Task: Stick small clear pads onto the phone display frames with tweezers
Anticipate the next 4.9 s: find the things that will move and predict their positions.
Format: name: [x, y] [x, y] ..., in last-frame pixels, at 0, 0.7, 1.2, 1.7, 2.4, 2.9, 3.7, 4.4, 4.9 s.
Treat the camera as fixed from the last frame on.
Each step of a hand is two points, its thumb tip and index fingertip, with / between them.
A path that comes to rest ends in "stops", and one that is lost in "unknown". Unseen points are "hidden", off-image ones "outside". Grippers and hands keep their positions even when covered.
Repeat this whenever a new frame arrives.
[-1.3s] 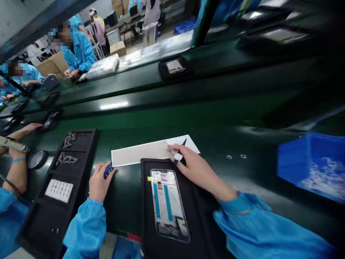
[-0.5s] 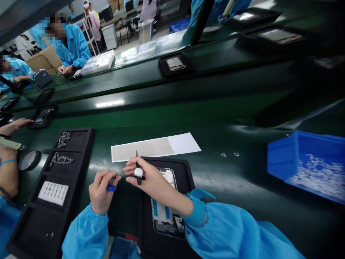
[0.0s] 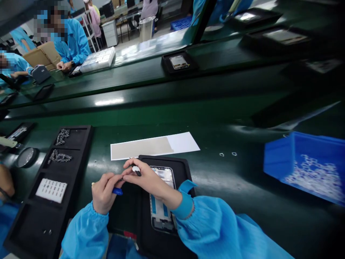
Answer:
blue pen tool with cream tip: [117, 191] [101, 169] [113, 201] [113, 201] [121, 209] [126, 176] [155, 165] [159, 163] [165, 170]
black tweezers with white wrap: [136, 169] [157, 170] [159, 179] [168, 181] [167, 182] [297, 174] [183, 172] stops
small black strip of parts: [114, 172] [112, 169] [105, 166] stops
left hand: [121, 178]/[120, 177] [109, 166]/[103, 160] [92, 214]/[112, 205] [127, 189]/[127, 193] [135, 193]/[135, 197] [135, 174]/[131, 175] [166, 165]/[164, 163] [169, 163]/[167, 161] [174, 167]/[174, 165]
right hand: [122, 177]/[125, 168] [144, 175]/[144, 164] [145, 187]/[145, 172] [148, 184]/[152, 170] [152, 182]/[154, 169] [267, 164]/[280, 154] [181, 176]/[174, 166] [179, 175]/[172, 164] [181, 176]/[172, 164]

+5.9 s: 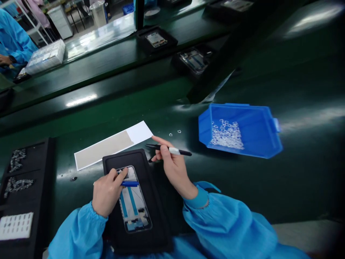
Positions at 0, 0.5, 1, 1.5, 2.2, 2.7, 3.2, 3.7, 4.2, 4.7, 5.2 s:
blue pen tool with cream tip: [127, 183] [132, 155] [134, 156] [128, 156] [119, 160] [121, 161] [122, 161] stops
black tweezers with white wrap: [170, 150] [149, 133] [147, 133] [158, 134] [145, 163] [145, 163] [145, 163] [146, 164] [144, 166] [143, 168] [152, 163]
left hand: [114, 180]/[125, 169] [127, 155]/[131, 144] [129, 156]/[132, 145] [123, 155]/[127, 145] [124, 163]/[124, 169] [124, 164]/[124, 170] [124, 165]/[125, 169] stops
right hand: [162, 144]/[152, 138] [140, 133]/[142, 136] [137, 135]/[142, 137] [146, 132]/[151, 136] [132, 163]/[135, 168] [133, 162]/[136, 167] [133, 162]/[136, 168] [134, 162]/[136, 168] [133, 164]/[136, 170] [132, 165]/[135, 170] [138, 161]/[141, 166]

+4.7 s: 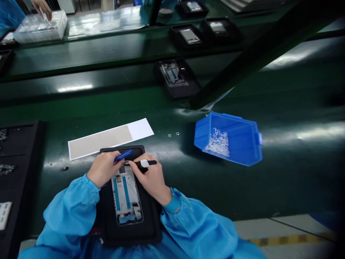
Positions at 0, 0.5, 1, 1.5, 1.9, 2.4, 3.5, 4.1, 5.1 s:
blue pen tool with cream tip: [122, 156] [122, 155] [94, 209] [77, 208] [52, 134] [99, 98] [83, 173] [127, 228] [60, 178]
black tweezers with white wrap: [143, 163] [152, 159] [159, 160] [185, 156] [156, 158] [136, 145] hidden [143, 152] [144, 157]
black tray with yellow-tabbed phone frame: [127, 195] [127, 195] [127, 195] [126, 188] [25, 97] stops
black tray with film-covered phone frame: [176, 76] [176, 76] [176, 76] [176, 76] [176, 76] [176, 76] [142, 160] [127, 204] [130, 201]
long white sheet of clear pads: [111, 139] [111, 139] [111, 139] [111, 139] [111, 139] [118, 134] [113, 137] stops
small black strip of parts: [64, 168] [64, 168] [64, 168] [64, 168] [64, 168] [64, 168] [64, 168] [64, 168] [71, 172]
left hand: [122, 160]/[121, 162] [122, 160]/[121, 160] [97, 210]/[95, 190] [90, 195]/[91, 172] [61, 123]/[58, 120] [111, 97]/[113, 97] [105, 172]/[97, 162] [117, 213]/[122, 201] [69, 174]/[69, 172]
right hand: [132, 159]/[134, 165] [139, 155]/[141, 161] [146, 155]/[144, 157] [171, 144]/[166, 145] [150, 150]/[141, 141] [140, 148]/[128, 140] [152, 139]/[145, 136] [140, 155]/[132, 148] [134, 155]/[131, 149]

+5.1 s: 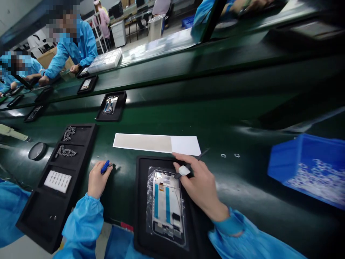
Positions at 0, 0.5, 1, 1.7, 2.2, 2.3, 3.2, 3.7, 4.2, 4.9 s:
blue pen tool with cream tip: [105, 168] [133, 186] [137, 191] [117, 166] [115, 187] [118, 187] [122, 183] [126, 171] [125, 176] [127, 178]
black tweezers with white wrap: [188, 168] [160, 173] [162, 174] [167, 172] [165, 177] [164, 177] [171, 176] [179, 173] [177, 175] [177, 176]
small black strip of parts: [112, 166] [141, 174] [144, 175] [124, 164] [119, 164] stops
left hand: [111, 166]/[111, 165] [139, 176]/[141, 174] [142, 177]/[145, 174] [120, 164]/[119, 158] [110, 183]/[130, 187] [112, 183]/[131, 186] [133, 177]/[132, 179] [132, 168]/[128, 167] [133, 173]/[129, 171] [134, 175]/[131, 174]
right hand: [176, 164]/[173, 157] [146, 174]/[149, 168] [146, 176]/[150, 170] [152, 173]/[155, 168] [149, 177]/[152, 170] [149, 177]/[152, 171] [153, 173]/[159, 166] [161, 169]/[166, 163] [159, 171]/[165, 166] [160, 171]/[164, 165]

